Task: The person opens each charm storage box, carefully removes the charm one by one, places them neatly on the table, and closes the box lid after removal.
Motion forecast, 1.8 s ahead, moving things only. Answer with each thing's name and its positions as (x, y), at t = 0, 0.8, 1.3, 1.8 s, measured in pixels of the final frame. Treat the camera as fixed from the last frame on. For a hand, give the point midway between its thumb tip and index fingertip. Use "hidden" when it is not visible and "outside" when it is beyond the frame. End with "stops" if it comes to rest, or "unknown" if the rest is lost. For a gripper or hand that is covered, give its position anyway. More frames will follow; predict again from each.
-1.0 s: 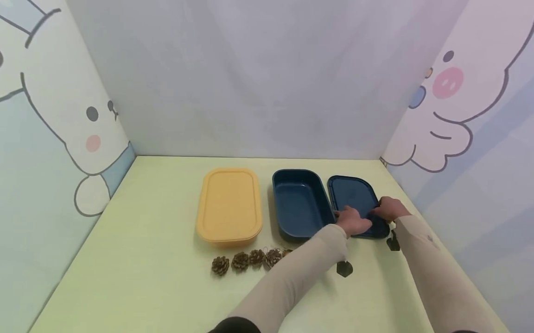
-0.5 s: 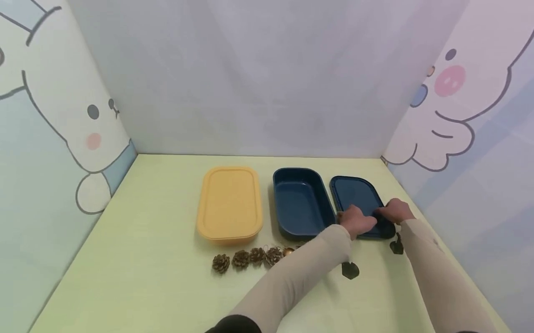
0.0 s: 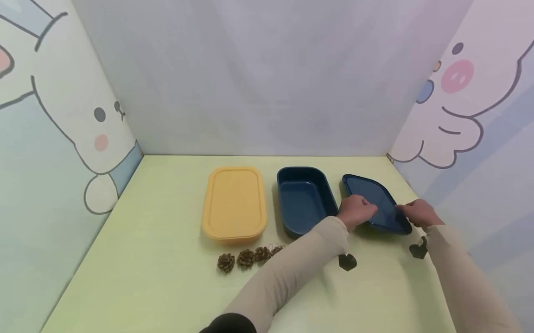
dark blue box lid: (375, 203) (372, 192) (387, 175) hidden
left hand: (374, 212) (365, 195) (367, 171) unknown
right hand: (405, 214) (402, 198) (426, 173) unknown

